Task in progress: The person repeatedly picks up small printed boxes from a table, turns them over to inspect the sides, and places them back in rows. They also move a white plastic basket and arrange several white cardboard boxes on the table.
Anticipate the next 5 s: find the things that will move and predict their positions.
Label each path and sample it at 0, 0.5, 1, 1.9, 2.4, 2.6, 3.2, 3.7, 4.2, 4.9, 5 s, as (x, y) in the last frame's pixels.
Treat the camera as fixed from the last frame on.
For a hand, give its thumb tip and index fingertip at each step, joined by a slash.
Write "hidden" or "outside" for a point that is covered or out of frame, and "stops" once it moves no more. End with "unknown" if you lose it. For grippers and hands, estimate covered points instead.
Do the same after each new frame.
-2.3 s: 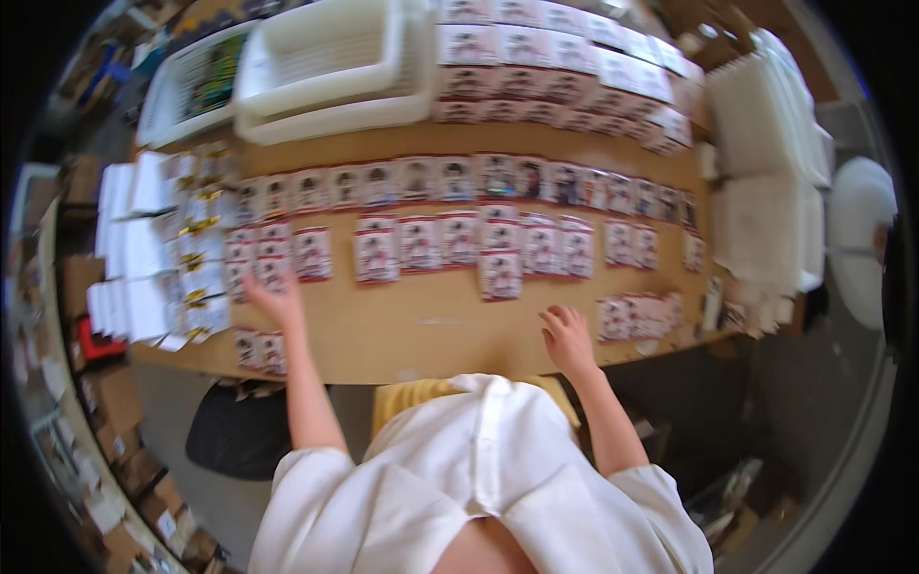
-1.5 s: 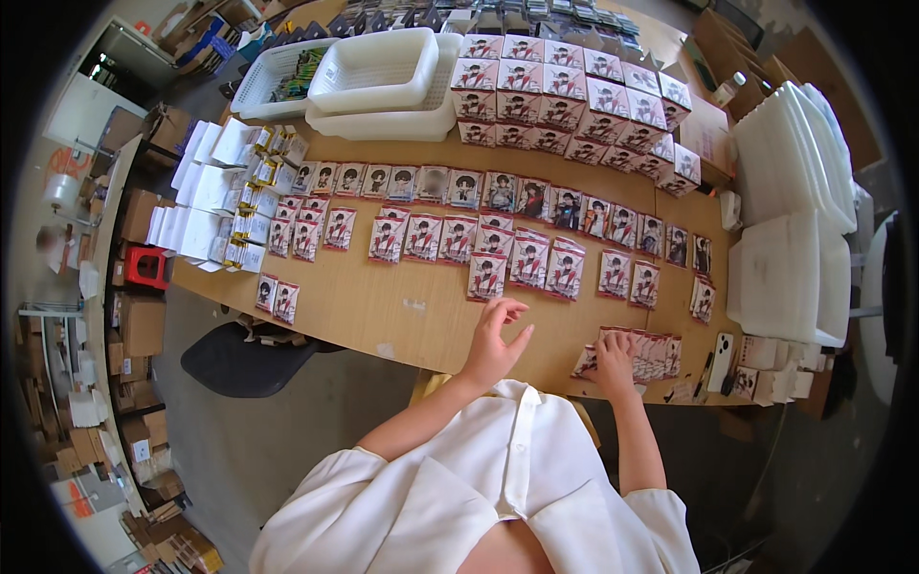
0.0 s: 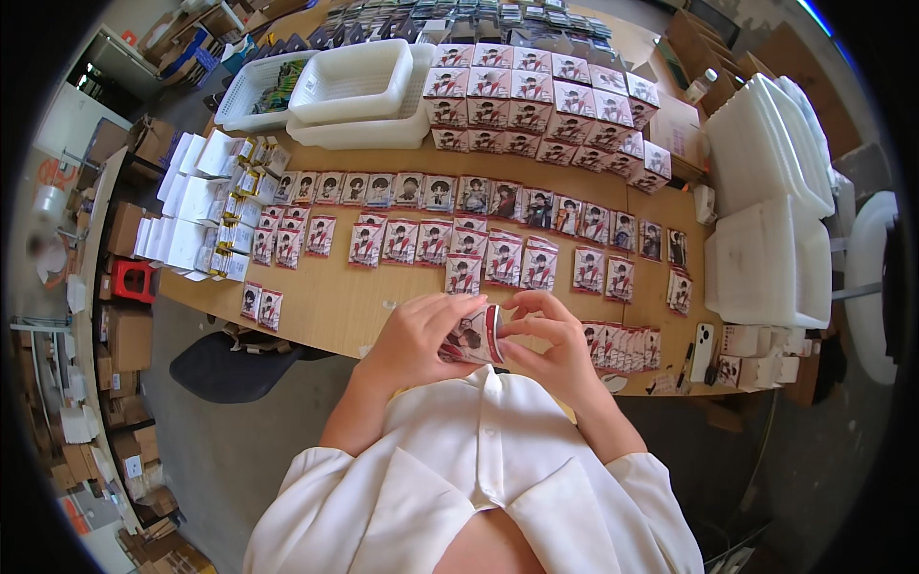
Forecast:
red and white card packet: (471, 337) (454, 326) (450, 329) (424, 286) (441, 271) (462, 276) (497, 287) (561, 303) (633, 291) (621, 286) (621, 286)
blue and silver character card: hidden (505, 321) (511, 328) (475, 327) (471, 330) (486, 335) (517, 340) hidden hidden hidden hidden
left hand: (479, 362)/(485, 299) (463, 354)/(464, 291) (461, 361)/(463, 293) (356, 283)/(396, 247) (389, 263)/(446, 245) (411, 267)/(470, 251) (452, 276)/(503, 271) (537, 289)/(561, 289) (570, 369)/(563, 344) (559, 365)/(554, 337) (559, 365)/(555, 337)
right hand: (502, 349)/(499, 332) (521, 318)/(526, 327) (537, 326)/(542, 328) (494, 339)/(492, 309) (499, 345)/(492, 326) (510, 350)/(503, 332) (536, 356)/(531, 349) (574, 339)/(579, 319) (640, 285)/(640, 273) (587, 348)/(592, 322) (584, 349)/(590, 324)

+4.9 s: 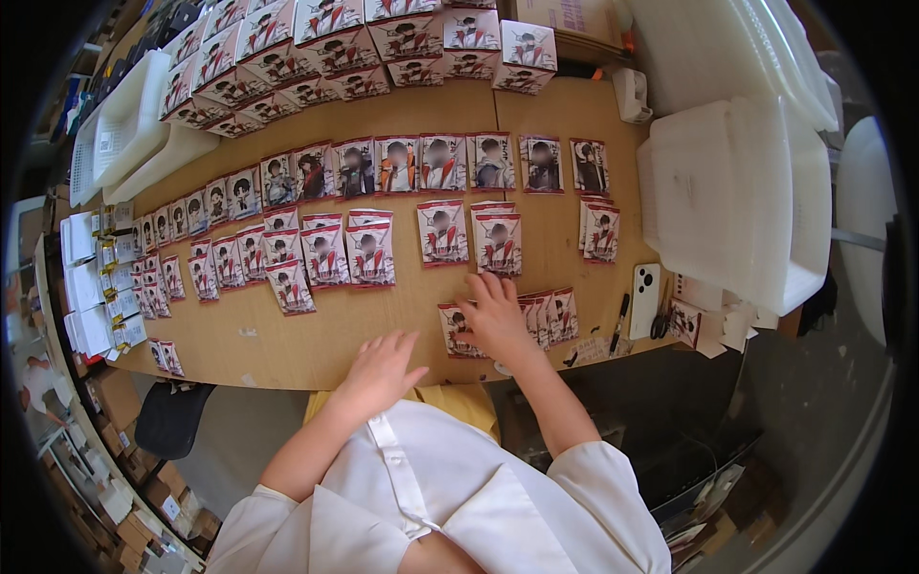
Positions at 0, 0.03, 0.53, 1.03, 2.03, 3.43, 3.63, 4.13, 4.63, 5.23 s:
red and white card packet: (458, 330) (458, 330) (412, 360) (349, 393) (316, 393) (221, 378) (197, 363) (164, 347) (159, 339) (174, 287)
cartoon character card: hidden hidden hidden hidden hidden (261, 376) (235, 365) (187, 349) hidden hidden
left hand: (422, 371)/(413, 332) (421, 371)/(413, 332) (425, 383)/(396, 319) (366, 401)/(351, 362) (343, 394)/(318, 356) (239, 387)/(224, 343) (218, 374)/(197, 328) (187, 358)/(167, 318) (183, 353)/(161, 314) (197, 280)/(164, 278)
right hand: (467, 330)/(465, 298) (464, 332)/(463, 301) (412, 354)/(420, 340) (375, 377)/(367, 375) (347, 396)/(341, 383) (275, 383)/(270, 352) (246, 373)/(243, 344) (190, 353)/(192, 322) (182, 339)/(179, 306) (218, 335)/(215, 317)

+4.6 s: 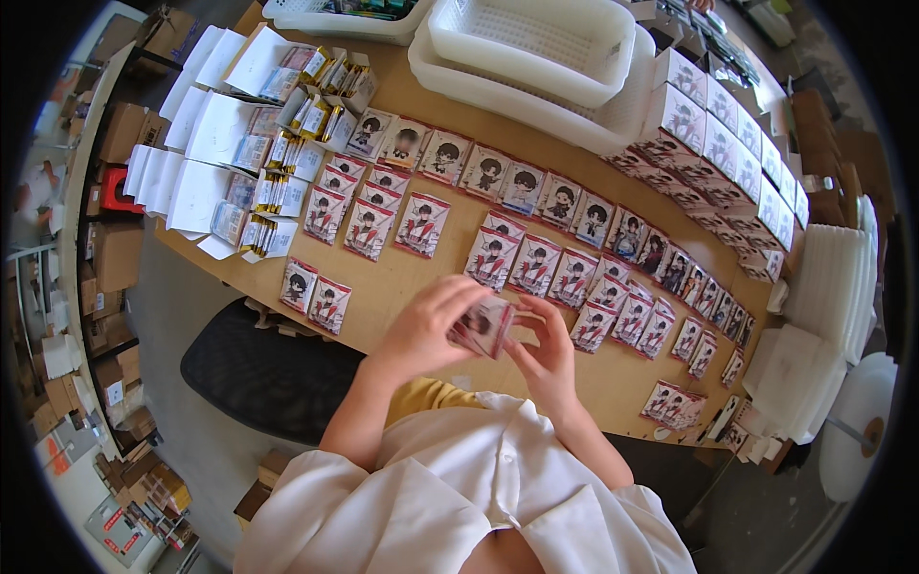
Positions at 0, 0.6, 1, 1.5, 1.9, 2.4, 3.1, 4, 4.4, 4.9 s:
red and white card packet: (481, 324) (416, 236) (411, 229) (409, 224) (417, 239) stops
red and white card packet: (656, 400) (656, 400) (656, 400) (656, 400) (656, 400) (628, 389) (607, 405) (604, 402) (599, 393) (596, 399)
left hand: (481, 349)/(490, 292) (436, 241)/(397, 213) (434, 232)/(398, 211) (423, 231)/(392, 209) (499, 276)/(476, 258) (638, 421)/(656, 380) (609, 423)/(650, 406) (608, 424)/(651, 403) (612, 429)/(649, 391) (598, 433)/(642, 401)
right hand: (507, 337)/(523, 299) (523, 342)/(527, 323) (548, 362)/(553, 342) (608, 399)/(614, 387) (650, 408)/(669, 379) (649, 414)/(659, 408) (643, 434)/(649, 426) (632, 427)/(630, 418) (660, 424)/(659, 422) (649, 432)/(652, 414)

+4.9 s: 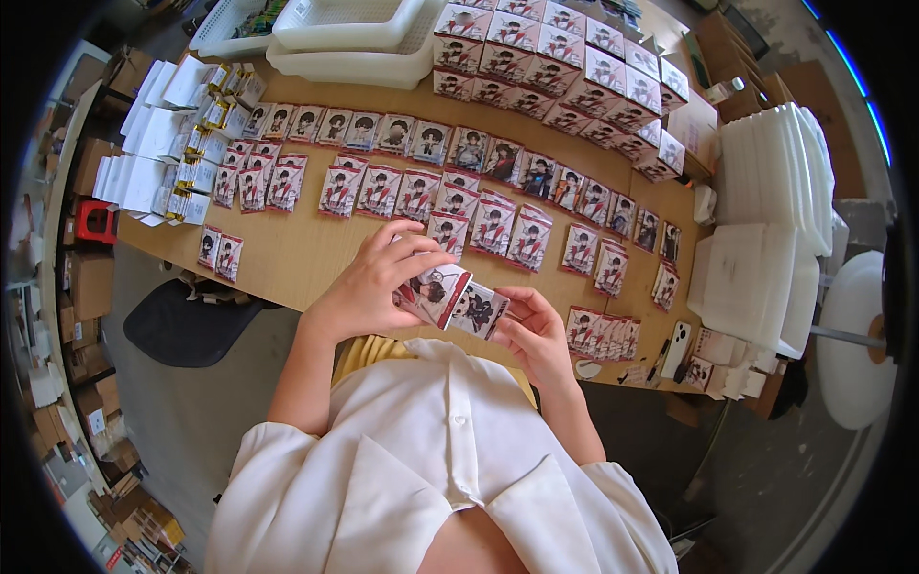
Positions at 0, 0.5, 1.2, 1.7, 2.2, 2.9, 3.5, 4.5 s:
red and white card packet: (435, 291) (428, 296) (401, 283) (350, 262) (366, 259) (393, 210) (380, 204) (379, 200)
cartoon character card: (480, 310) (471, 314) (445, 298) (382, 271) hidden hidden hidden hidden
left hand: (424, 315)/(451, 259) (416, 320)/(447, 267) (397, 306)/(421, 257) (350, 287)/(363, 233) (345, 266)/(365, 221) (348, 243)/(356, 208) (342, 246)/(357, 216) (414, 251)/(423, 226)
right hand: (501, 318)/(499, 296) (490, 324)/(487, 295) (466, 309)/(463, 282) (393, 276)/(397, 248) (372, 260)/(380, 249) (392, 223)/(402, 212) (386, 193)/(389, 183) (569, 338)/(606, 333)

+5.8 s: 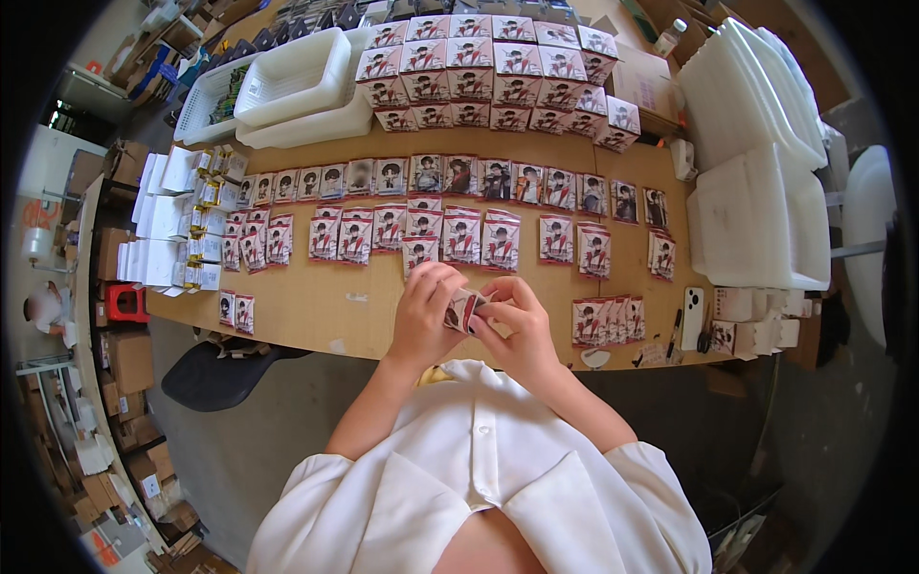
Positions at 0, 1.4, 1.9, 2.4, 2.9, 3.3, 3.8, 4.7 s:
red and white card packet: (459, 310) (435, 299) (467, 295) (521, 278) (584, 297) (639, 259) (647, 263) (626, 251)
dark purple character card: hidden (480, 317) (501, 315) (547, 304) hidden hidden hidden hidden
left hand: (474, 315)/(462, 276) (439, 314)/(446, 274) (464, 313)/(477, 273) (513, 294)/(530, 259) (569, 311)/(593, 275) (558, 292)/(583, 249) (551, 298)/(568, 258) (548, 305)/(559, 280)
right hand: (475, 322)/(480, 310) (503, 329)/(497, 298) (521, 327)/(516, 299) (564, 317)/(561, 292) (586, 304)/(594, 273) (634, 281)/(643, 266) (656, 261)/(665, 248) (590, 327)/(606, 304)

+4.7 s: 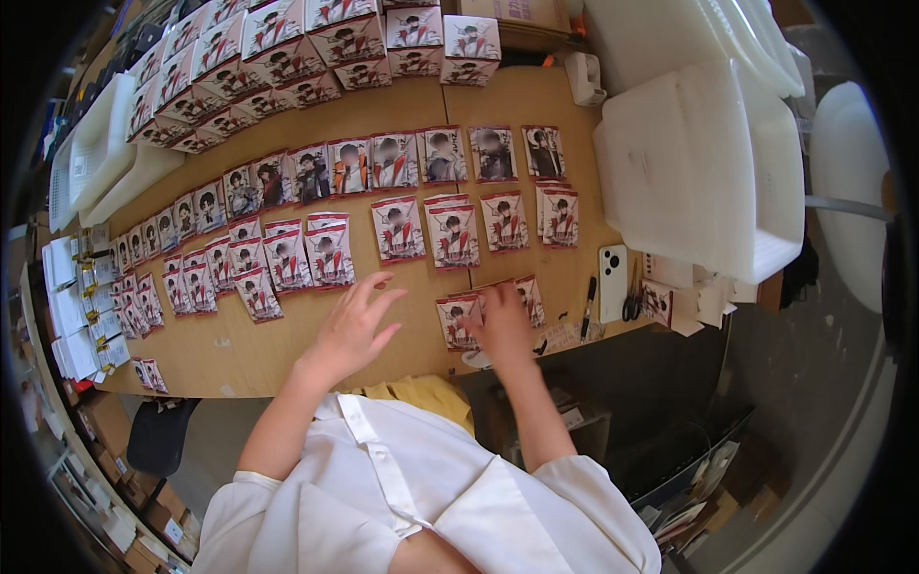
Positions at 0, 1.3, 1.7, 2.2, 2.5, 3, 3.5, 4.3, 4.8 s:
red and white card packet: (459, 321) (278, 381) (275, 378) (254, 366) (245, 378) (251, 377) (266, 373) (263, 372) (244, 374)
black and red character card: hidden hidden hidden (317, 360) (325, 366) (318, 378) (329, 382) (322, 386) (304, 385)
left hand: (394, 328)/(400, 294) (303, 380)/(287, 341) (303, 381)/(288, 340) (292, 377)/(263, 324) (272, 384)/(252, 332) (267, 386)/(259, 335) (272, 376)/(278, 337) (267, 375)/(274, 336) (251, 378)/(254, 340)
right hand: (473, 319)/(489, 289) (310, 383)/(304, 372) (308, 380)/(304, 370) (335, 372)/(332, 367) (351, 378)/(345, 366) (342, 392)/(336, 353) (354, 401)/(352, 368) (351, 404)/(345, 372) (331, 404)/(324, 373)

